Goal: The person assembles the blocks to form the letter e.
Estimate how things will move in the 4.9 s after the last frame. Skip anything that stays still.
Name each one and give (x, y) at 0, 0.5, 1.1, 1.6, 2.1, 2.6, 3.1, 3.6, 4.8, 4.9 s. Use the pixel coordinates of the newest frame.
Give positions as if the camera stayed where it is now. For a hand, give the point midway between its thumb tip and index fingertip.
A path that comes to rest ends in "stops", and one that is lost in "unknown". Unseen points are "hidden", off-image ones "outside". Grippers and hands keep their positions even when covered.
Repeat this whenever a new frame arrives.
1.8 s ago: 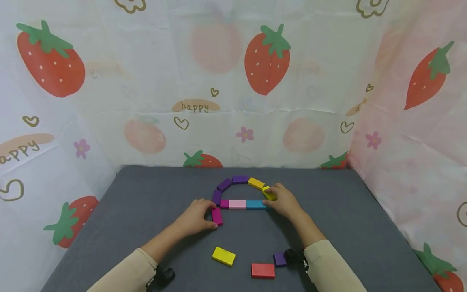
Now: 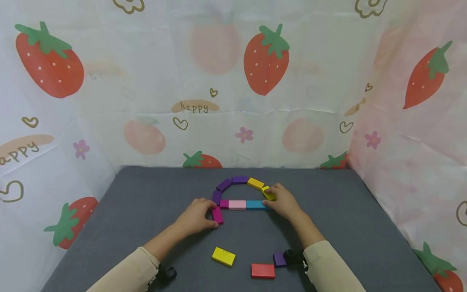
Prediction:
left hand: (216, 211) (216, 212) (216, 211) (216, 209) (220, 202) (223, 204) stops
right hand: (259, 193) (259, 193) (259, 193) (259, 193) (259, 193) (259, 193) (259, 191) (250, 197) (226, 228) (224, 231)

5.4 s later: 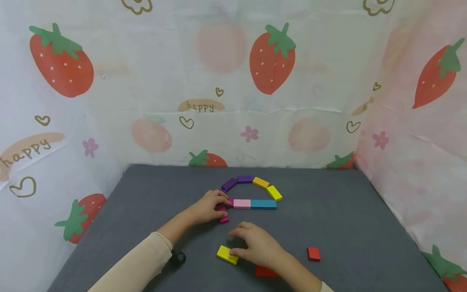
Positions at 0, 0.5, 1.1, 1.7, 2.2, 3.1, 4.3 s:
yellow rectangular block: (228, 255) (228, 255) (227, 254) (228, 252) (232, 243) (233, 230) (232, 227)
right hand: (226, 238) (225, 241) (223, 245) (223, 246) (227, 238) (229, 225) (229, 223)

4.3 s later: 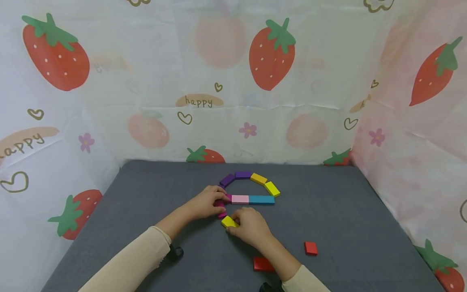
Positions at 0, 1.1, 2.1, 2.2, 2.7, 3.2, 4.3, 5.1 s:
left hand: (226, 201) (225, 201) (225, 205) (225, 207) (225, 215) stops
right hand: (227, 220) (226, 220) (237, 219) (237, 220) (242, 227) (242, 232) (249, 250) (250, 255)

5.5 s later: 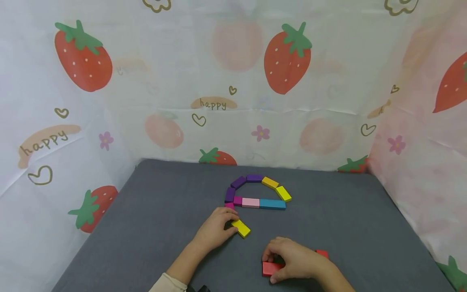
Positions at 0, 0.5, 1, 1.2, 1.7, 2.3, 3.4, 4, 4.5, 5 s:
red rectangular block: (274, 270) (274, 268) (275, 257) (274, 248) (266, 236) (262, 232) stops
right hand: (261, 261) (262, 259) (262, 249) (260, 243) (255, 231) (251, 228) stops

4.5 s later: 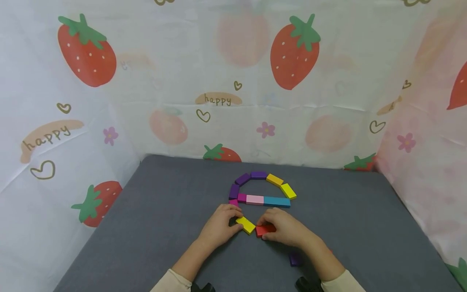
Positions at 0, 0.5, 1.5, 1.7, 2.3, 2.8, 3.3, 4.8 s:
small purple square block: (296, 260) (296, 260) (296, 260) (296, 260) (296, 260) (296, 260) (296, 260) (291, 237)
left hand: (240, 216) (240, 216) (242, 215) (244, 214) (260, 221) (264, 225) stops
right hand: (255, 226) (255, 226) (273, 225) (279, 228) (292, 237) (293, 246) (290, 250) (285, 232)

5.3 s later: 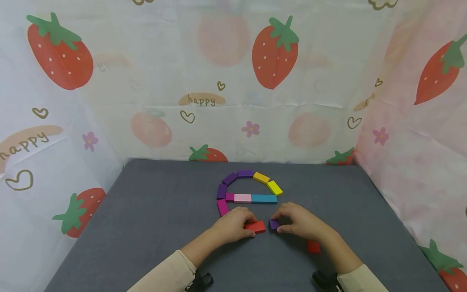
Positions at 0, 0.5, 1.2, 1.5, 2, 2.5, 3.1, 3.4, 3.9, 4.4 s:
right hand: (268, 220) (264, 220) (263, 220) (263, 220) (272, 217) (289, 223) (303, 231) (306, 238) stops

